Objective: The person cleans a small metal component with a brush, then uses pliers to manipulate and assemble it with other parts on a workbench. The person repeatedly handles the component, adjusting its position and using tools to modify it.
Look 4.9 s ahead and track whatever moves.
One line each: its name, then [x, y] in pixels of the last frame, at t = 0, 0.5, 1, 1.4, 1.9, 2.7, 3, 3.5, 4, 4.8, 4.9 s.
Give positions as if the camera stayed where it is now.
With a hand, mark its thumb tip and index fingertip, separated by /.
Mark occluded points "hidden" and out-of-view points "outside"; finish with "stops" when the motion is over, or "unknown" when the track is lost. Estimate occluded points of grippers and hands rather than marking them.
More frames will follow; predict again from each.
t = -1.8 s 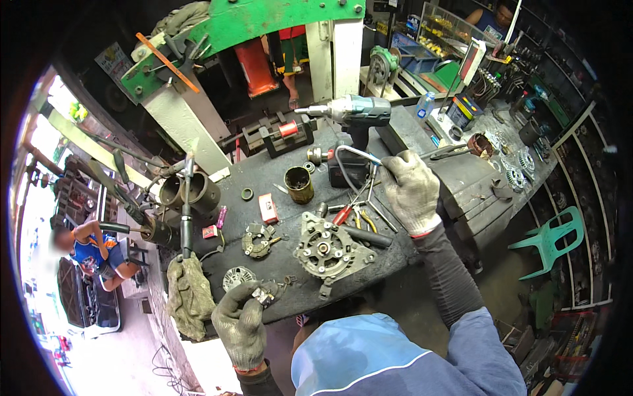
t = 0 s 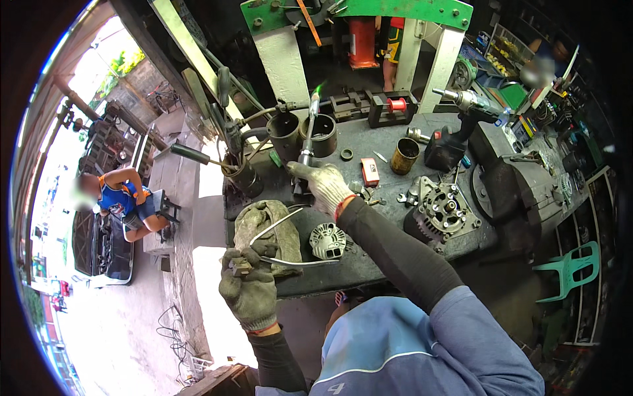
large soldering iron with copper tip: [309, 141] [405, 176] [455, 191] [446, 207] [423, 141] [472, 208] [471, 215] [462, 216] [456, 217] [458, 224] [459, 225]
bent silver solder bar: [265, 232] [292, 229] [333, 222] [353, 227] [337, 231] [388, 200] [400, 199] [373, 219] [371, 214] [375, 217] [370, 214]
small alternator brush holder: [240, 266] [269, 273] [308, 280] [347, 283] [327, 281] [389, 239] [403, 237] [364, 272] [363, 266] [370, 268] [364, 266]
left hand: [228, 270]/[237, 254] [257, 287]/[263, 259] [282, 292]/[301, 264] [303, 305]/[334, 278] [304, 304]/[314, 267] [367, 244]/[375, 231] [387, 236]/[388, 229] [316, 279]/[340, 251] [326, 253]/[335, 232] [343, 272]/[355, 257] [342, 263]/[352, 244]
right hand: [290, 164]/[295, 169] [421, 228]/[428, 212] [479, 221]/[483, 205] [479, 226]/[480, 211] [437, 138]/[437, 138] [492, 232]/[495, 219] [490, 241]/[493, 227] [483, 237]/[485, 223] [480, 238]/[482, 224] [481, 245]/[483, 229] [482, 246]/[485, 230]

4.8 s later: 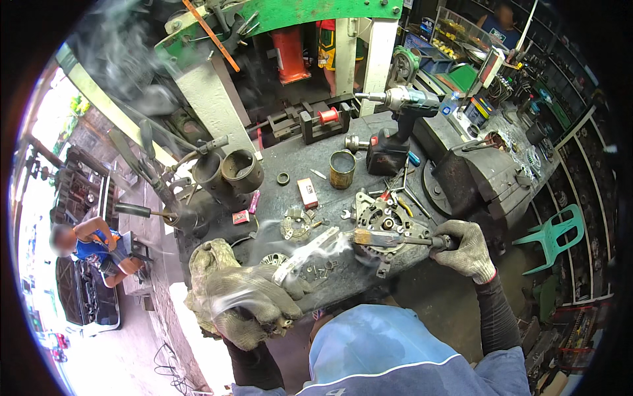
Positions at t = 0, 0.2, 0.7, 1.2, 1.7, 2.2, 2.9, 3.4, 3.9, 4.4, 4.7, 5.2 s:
large soldering iron with copper tip: [403, 240] [404, 241] [428, 233] [427, 225] [417, 222] [414, 223] [415, 224] [423, 219] [434, 227] [427, 233] [410, 220] [329, 168]
small alternator brush holder: [282, 323] [278, 320] [312, 279] [339, 244] [342, 239] [346, 239] [346, 237] [340, 240] [317, 259] [317, 257] [315, 256] [335, 252]
left hand: [253, 331]/[266, 313] [255, 320]/[263, 300] [308, 260]/[310, 245] [330, 252]/[332, 235] [333, 246]/[336, 232] [339, 247]/[340, 233] [337, 243]/[338, 230] [333, 247]/[334, 229] [306, 259]/[313, 243] [303, 260]/[313, 241] [303, 260]/[312, 239] [325, 260]/[328, 240]
right hand: [435, 256]/[435, 238] [436, 257]/[437, 239] [473, 246]/[471, 224] [504, 227]/[498, 197] [496, 219]/[491, 191] [501, 216]/[495, 193] [501, 220]/[494, 194] [512, 221]/[507, 191] [494, 253]/[491, 226] [485, 256]/[484, 229] [428, 284]/[431, 256] [334, 263]/[346, 241]

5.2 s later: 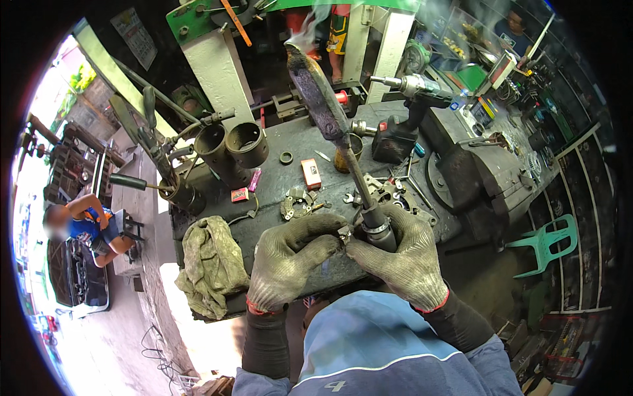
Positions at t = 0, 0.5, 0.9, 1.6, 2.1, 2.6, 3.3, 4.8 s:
large soldering iron with copper tip: [345, 147] [373, 143] [389, 154] [420, 180] [411, 197] [430, 204] [419, 236] [418, 244]
bent silver solder bar: hidden hidden hidden [333, 211] [344, 257] [336, 237] [321, 203] [305, 216]
small alternator brush holder: [344, 235] [350, 237] [352, 234] [344, 239] [348, 227] [356, 242] [277, 232] [238, 228]
left hand: [334, 242]/[337, 222] [337, 251]/[341, 225] [338, 245]/[345, 220] [328, 242]/[339, 217] [332, 224]/[344, 211] [337, 236]/[351, 221] [248, 230]/[273, 209] [216, 223]/[229, 203]
right hand: [345, 245]/[356, 224] [350, 247]/[360, 228] [350, 246]/[364, 225] [394, 252]/[403, 230] [397, 258]/[404, 245] [419, 262]/[426, 246] [446, 268]/[453, 249] [439, 273]/[444, 255]

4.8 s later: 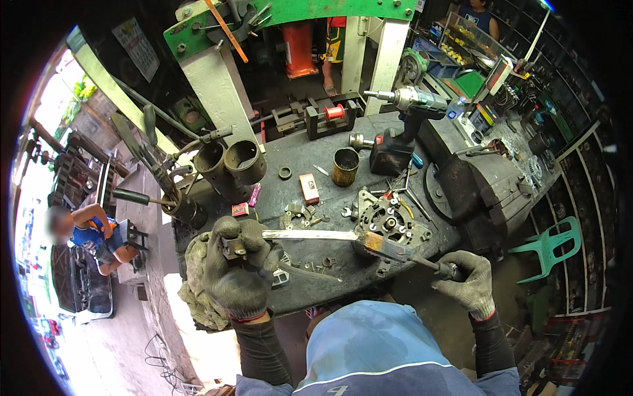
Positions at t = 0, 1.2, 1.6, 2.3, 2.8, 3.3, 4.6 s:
large soldering iron with copper tip: [413, 257] [410, 261] [424, 256] [424, 236] [422, 234] [417, 234] [416, 232]
bent silver solder bar: [297, 235] [287, 221] [304, 238] [334, 266] hidden hidden [321, 276]
small alternator brush holder: [233, 247] [228, 228] [298, 226] [331, 240] [332, 240] [325, 236] [336, 231]
left hand: [213, 242]/[225, 223] [211, 230]/[223, 206] [279, 229]/[287, 210] [314, 241]/[323, 231] [319, 239]/[322, 224] [318, 236]/[316, 219] [327, 231]/[328, 220]
right hand: [434, 285]/[439, 268] [426, 287]/[432, 269] [451, 283]/[456, 261] [490, 252]/[489, 219] [490, 249]/[490, 216] [488, 248]/[488, 214] [493, 250]/[494, 211]

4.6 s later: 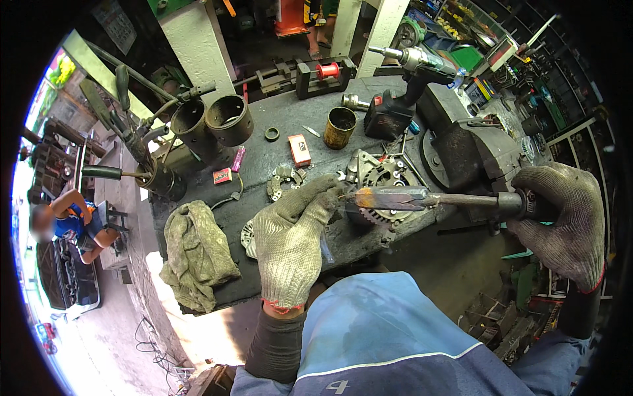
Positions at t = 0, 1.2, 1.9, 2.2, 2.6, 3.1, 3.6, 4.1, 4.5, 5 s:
large soldering iron with copper tip: [435, 199] [437, 209] [440, 211] [440, 209] [444, 211] [472, 203] [497, 194] [479, 193] [467, 201] [457, 192]
bent silver solder bar: [325, 249] [338, 251] [337, 258] [337, 254] [341, 257] [346, 254] [361, 221] [360, 231] [342, 227] [323, 214]
small alternator brush holder: [342, 196] [330, 209] [337, 207] [339, 207] [344, 208] [339, 209] [327, 225] [315, 249] [300, 245] [289, 230]
left hand: [332, 196]/[331, 183] [308, 202]/[321, 186] [323, 205]/[329, 188] [327, 203]/[330, 184] [331, 203]/[336, 187] [317, 209]/[337, 191] [300, 221]/[322, 203] [268, 252]/[300, 219] [255, 248]/[279, 216] [253, 231]/[277, 206]
right hand: [515, 224]/[521, 182] [527, 238]/[534, 193] [523, 241]/[532, 198] [526, 235]/[535, 197] [530, 227]/[541, 193] [553, 228]/[565, 191] [543, 231]/[557, 201] [520, 241]/[532, 207] [506, 243]/[515, 210] [468, 253]/[468, 235]

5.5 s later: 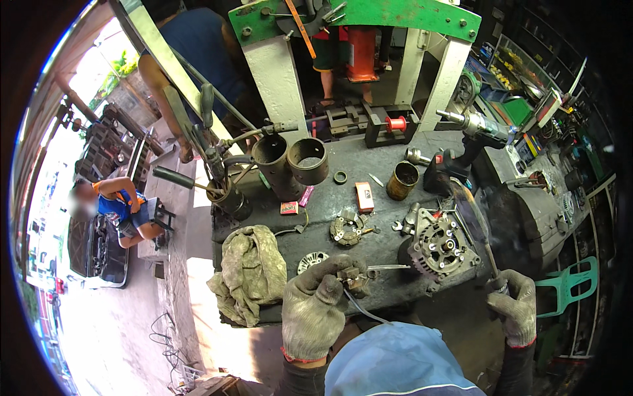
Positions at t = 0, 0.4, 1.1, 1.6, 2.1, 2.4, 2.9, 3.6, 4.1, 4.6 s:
large soldering iron with copper tip: [488, 244] [488, 244] [485, 248] [479, 246] [460, 256] [429, 255] [408, 221] [401, 226] [396, 219] [404, 223]
bent silver solder bar: [380, 267] [381, 275] [382, 281] [369, 283] [344, 282] [346, 279] [328, 289] [335, 310] [339, 322] hidden
small alternator brush holder: [351, 278] [344, 285] [345, 292] [334, 296] [319, 301] [335, 304] [369, 318] [373, 316] [367, 303] [350, 292]
left hand: [328, 278]/[346, 257] [311, 281]/[337, 263] [305, 293]/[337, 270] [306, 296]/[328, 276] [295, 309]/[312, 283] [331, 315]/[321, 282] [382, 332]/[353, 294] [379, 336]/[361, 302] [368, 319]/[353, 290] [353, 306]/[338, 280]
right hand: [489, 300]/[490, 287] [492, 299]/[491, 288] [487, 301]/[490, 289] [482, 301]/[485, 289] [468, 306]/[473, 293] [424, 324]/[429, 300] [383, 324]/[386, 296] [374, 322]/[374, 302] [379, 311]/[380, 296] [398, 306]/[400, 288]

